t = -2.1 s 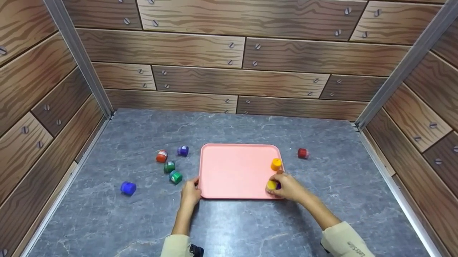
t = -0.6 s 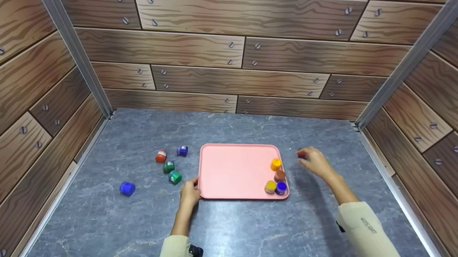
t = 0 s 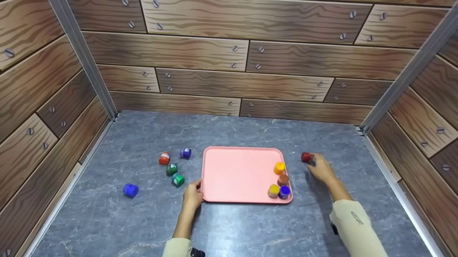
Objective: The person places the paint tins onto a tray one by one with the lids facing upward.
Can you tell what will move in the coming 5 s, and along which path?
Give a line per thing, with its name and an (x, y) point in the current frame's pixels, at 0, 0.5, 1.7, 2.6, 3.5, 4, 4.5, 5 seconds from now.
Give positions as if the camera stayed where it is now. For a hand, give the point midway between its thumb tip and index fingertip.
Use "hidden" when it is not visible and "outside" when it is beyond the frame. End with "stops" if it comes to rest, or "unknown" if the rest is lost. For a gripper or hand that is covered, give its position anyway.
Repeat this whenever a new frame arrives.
dark red paint tin: (306, 157) (306, 157) (303, 161) (296, 166) (296, 160) (288, 160) (280, 163) (271, 172)
right hand: (314, 163) (315, 165) (312, 162) (299, 168) (299, 162) (291, 164) (283, 167) (277, 175)

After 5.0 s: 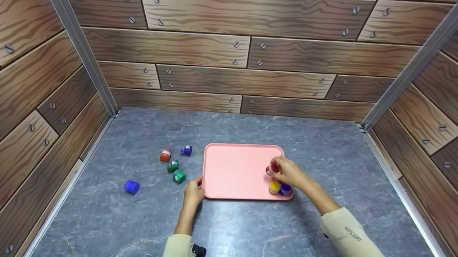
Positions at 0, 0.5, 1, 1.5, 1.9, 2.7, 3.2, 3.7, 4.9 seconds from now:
left hand: (209, 184) (209, 185) (209, 184) (209, 185) (209, 184) (166, 178) (139, 193) (142, 188) (143, 188)
right hand: (278, 172) (276, 176) (275, 175) (295, 174) (296, 180) stops

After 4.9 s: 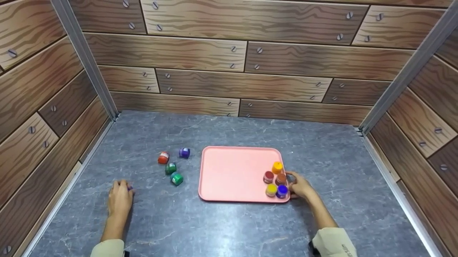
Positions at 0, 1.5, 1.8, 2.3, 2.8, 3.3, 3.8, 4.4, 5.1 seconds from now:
blue paint tin: (130, 188) (156, 179) (169, 178) (194, 176) (213, 177) (229, 175) (240, 177) (256, 183) (259, 186)
left hand: (140, 190) (167, 179) (180, 177) (204, 176) (224, 176) (239, 176) (249, 179) (263, 186) (265, 187)

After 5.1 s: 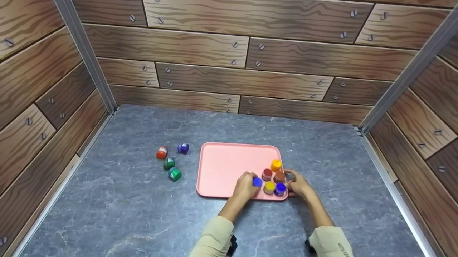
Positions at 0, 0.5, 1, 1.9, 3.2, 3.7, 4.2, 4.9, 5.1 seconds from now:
light green paint tin: (175, 173) (175, 173) (175, 172) (175, 171) (180, 172) (183, 170) (191, 169) (203, 171) (205, 172)
left hand: (263, 184) (244, 167) (199, 163) (185, 175) (189, 176) (192, 173) (200, 172) (212, 173) (214, 174)

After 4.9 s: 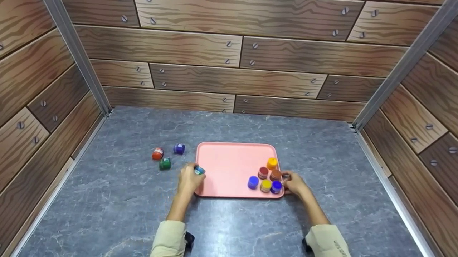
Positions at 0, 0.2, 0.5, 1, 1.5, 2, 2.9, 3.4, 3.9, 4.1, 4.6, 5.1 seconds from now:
light green paint tin: (199, 171) (201, 172) (205, 173) (211, 174) (216, 174) (223, 173) (237, 181) (240, 185) stops
left hand: (208, 173) (211, 174) (214, 175) (220, 176) (225, 177) (232, 175) (244, 185) (247, 187) (248, 188) (250, 187) (246, 176) (217, 166)

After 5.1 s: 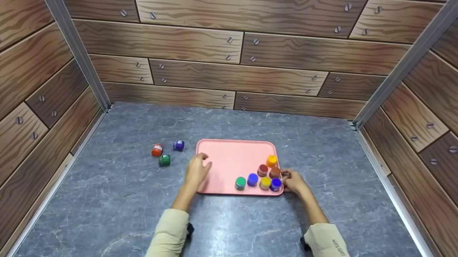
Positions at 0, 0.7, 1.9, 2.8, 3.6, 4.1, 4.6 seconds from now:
dark green paint tin: (165, 161) hidden (159, 163) (161, 166) (174, 160) (183, 160) (186, 162)
left hand: (217, 163) (184, 158) (165, 164) (170, 172) (183, 164) (192, 162) (196, 164)

